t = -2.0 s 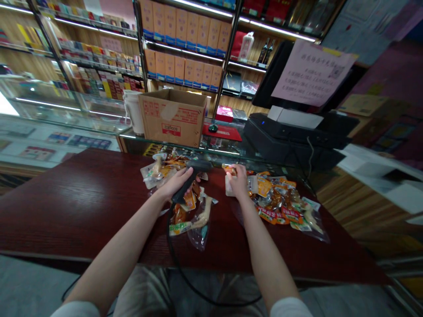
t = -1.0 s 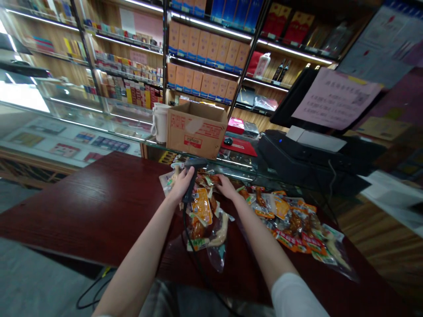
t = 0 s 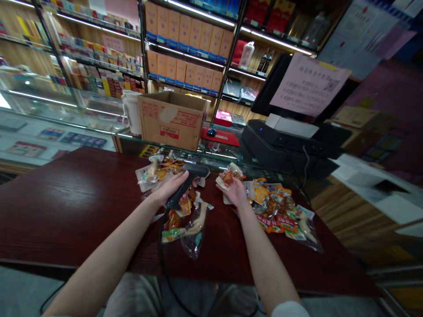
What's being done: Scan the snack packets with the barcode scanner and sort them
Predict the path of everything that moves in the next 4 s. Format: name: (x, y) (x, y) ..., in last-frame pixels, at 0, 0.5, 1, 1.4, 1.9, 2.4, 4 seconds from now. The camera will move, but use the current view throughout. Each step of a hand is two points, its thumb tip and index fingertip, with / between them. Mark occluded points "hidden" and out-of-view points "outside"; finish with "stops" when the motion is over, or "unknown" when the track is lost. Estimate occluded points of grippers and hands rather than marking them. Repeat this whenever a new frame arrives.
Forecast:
black barcode scanner: (187, 180) (192, 179) (179, 176) (163, 163) (168, 167) (185, 175) (163, 165)
clear packet of orange-brown meat: (229, 176) (219, 179) (229, 181) (235, 185) stops
white snack packet with red logo: (200, 180) (200, 180) (200, 180) (200, 180) (202, 174) (212, 174) (247, 188)
left hand: (191, 171)/(195, 184) (195, 174)/(197, 185) (185, 162)/(183, 167) (168, 153)/(167, 157) (172, 159)/(172, 162) (189, 170)/(190, 171) (168, 157)/(167, 161)
right hand: (231, 176)/(224, 173) (220, 180)/(217, 175) (226, 179)/(229, 178) (214, 178)/(214, 172) (201, 179)/(210, 172) (212, 175)/(218, 172) unknown

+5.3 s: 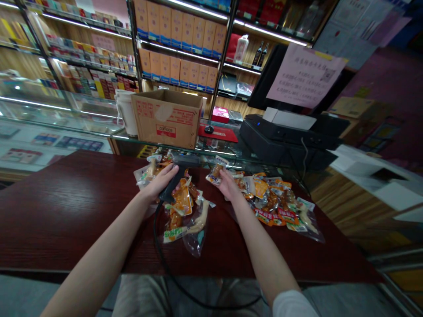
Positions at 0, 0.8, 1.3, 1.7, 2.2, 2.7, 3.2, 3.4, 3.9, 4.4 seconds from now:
black barcode scanner: (178, 172) (182, 173) (182, 173) (166, 164) (158, 162) (159, 166) (172, 173) (182, 176) (185, 178) (186, 176)
clear packet with dark brown snack: (215, 173) (216, 175) (215, 174) (234, 170) (235, 179) (235, 179) hidden hidden hidden hidden
meat packet with green label: hidden hidden hidden (223, 183) (211, 181) (200, 180) (220, 175) (220, 176) (221, 175) (227, 175)
left hand: (183, 166)/(184, 167) (186, 170)/(186, 171) (188, 172)/(185, 173) (166, 157)/(171, 161) (158, 155)/(160, 156) (160, 157)/(162, 160) (175, 165)/(180, 163) (184, 170)/(188, 168) (188, 173)/(191, 171) (188, 171)/(191, 170)
right hand: (219, 170)/(219, 169) (220, 175)/(210, 170) (220, 173)/(210, 171) (228, 171)/(233, 164) (203, 176)/(206, 171) (195, 178)/(199, 169) (224, 168)/(218, 166) (222, 172)/(219, 168) (225, 169)/(222, 167) (229, 172)/(223, 169)

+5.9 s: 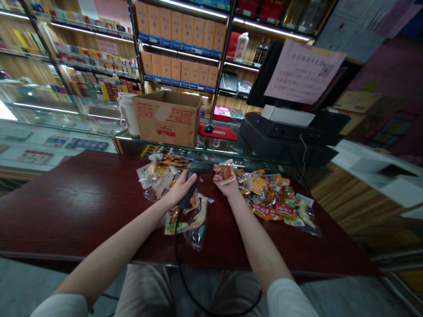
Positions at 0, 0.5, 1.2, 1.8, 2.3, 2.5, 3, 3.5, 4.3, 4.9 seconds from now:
black barcode scanner: (194, 177) (202, 178) (190, 161) (185, 168) (192, 173) (193, 173) (173, 165) (167, 167) (170, 167) (187, 171)
meat packet with green label: (226, 173) (225, 176) (233, 185) stops
clear chicken foot packet: (198, 220) (198, 220) (206, 191) (218, 181) (221, 177) (220, 177) (246, 178) stops
flat orange snack packet: (184, 193) (184, 193) (184, 193) (184, 193) (184, 193) (184, 193) (184, 193) (189, 186) (204, 174) (214, 165)
left hand: (199, 174)/(196, 176) (210, 182)/(202, 180) (195, 157)/(190, 158) (188, 164)/(188, 162) (196, 172)/(196, 171) (198, 173)/(197, 174) (178, 159)/(178, 159) (171, 158)/(173, 160) (173, 160)/(175, 161) (192, 168)/(191, 171)
right hand: (229, 166)/(219, 164) (229, 165)/(234, 165) (200, 195)/(205, 188) (214, 178)/(215, 170) (219, 176)/(215, 162) (219, 177)/(214, 163) (248, 172)/(252, 166) (192, 187)/(197, 182) (204, 182)/(210, 176) (211, 174)/(213, 172)

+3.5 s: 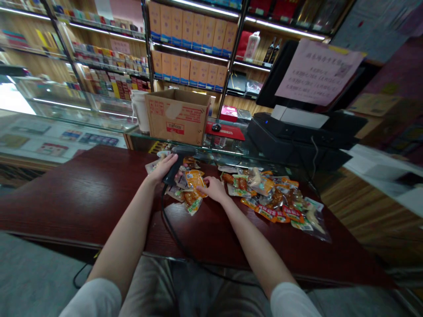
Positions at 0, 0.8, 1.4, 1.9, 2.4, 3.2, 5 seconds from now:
black barcode scanner: (175, 164) (178, 164) (196, 168) (181, 165) (181, 165) (181, 166) (165, 158)
flat orange snack packet: (197, 183) (212, 172) (223, 163) (245, 166) (253, 174) (262, 176) (262, 176)
flat orange snack packet: (196, 174) (196, 174) (196, 174) (196, 174) (196, 174) (211, 172) (241, 173)
left hand: (180, 155)/(182, 157) (182, 158)/(183, 158) (201, 165)/(199, 169) (188, 157)/(187, 159) unknown
right hand: (199, 185)/(204, 180) (210, 180)/(216, 175) (217, 173)/(220, 171) (242, 172)/(250, 164) (251, 178)/(252, 176) (214, 181)/(219, 171) (236, 174)/(240, 164)

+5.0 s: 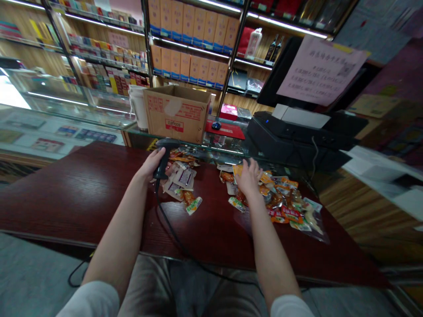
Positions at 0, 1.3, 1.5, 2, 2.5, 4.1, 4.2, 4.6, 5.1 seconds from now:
black barcode scanner: (163, 156) (175, 165) (190, 167) (192, 168) hidden (178, 173) (179, 173) (172, 168) (161, 163)
white snack packet with red logo: (184, 176) (208, 171) (214, 170) (216, 174) (222, 179) (217, 199) stops
small clear packet with brown snack: hidden (204, 165) (204, 165) (204, 165) (204, 165) (203, 162) (203, 165) (208, 165) (216, 169)
left hand: (168, 147)/(169, 150) (180, 157)/(181, 158) (194, 163)/(196, 165) (197, 163)/(197, 171) unknown
right hand: (236, 173)/(240, 163) (209, 176)/(218, 165) (212, 175)/(222, 160) (213, 176)/(220, 161) (217, 182)/(217, 179) (205, 159)/(196, 160) (203, 159)/(195, 161) (207, 162)/(207, 162) (205, 174)/(204, 169)

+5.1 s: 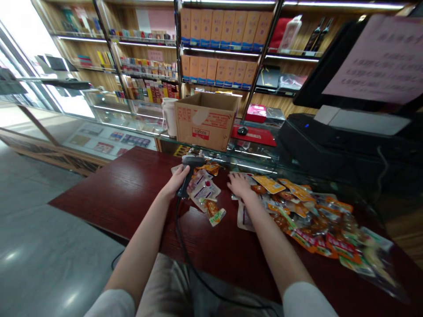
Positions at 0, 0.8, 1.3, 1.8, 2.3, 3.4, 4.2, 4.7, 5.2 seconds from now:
black barcode scanner: (188, 171) (190, 170) (196, 175) (199, 176) (201, 175) (183, 167) (183, 167) (185, 168) (197, 177)
brown meat packet with pale green edge: (212, 167) (228, 162) (227, 166) (226, 168) (224, 169) (235, 195) (226, 195) stops
orange snack packet with white border: hidden (209, 169) (209, 169) (209, 169) (209, 169) (209, 169) (207, 168) (209, 172) (223, 164)
left hand: (192, 164)/(192, 169) (193, 165)/(194, 167) (199, 169)/(203, 173) (201, 171)/(202, 174) (202, 172)/(205, 175) (183, 159)/(187, 162) (182, 159)/(187, 162) (185, 161)/(190, 164) (199, 170)/(205, 176)
right hand: (229, 183)/(228, 177) (235, 163)/(232, 161) (231, 166)/(232, 166) (228, 168)/(228, 169) (226, 170)/(226, 171) (234, 192)/(231, 186) (209, 178)/(214, 173) (208, 179)/(213, 173) (225, 165)/(226, 162)

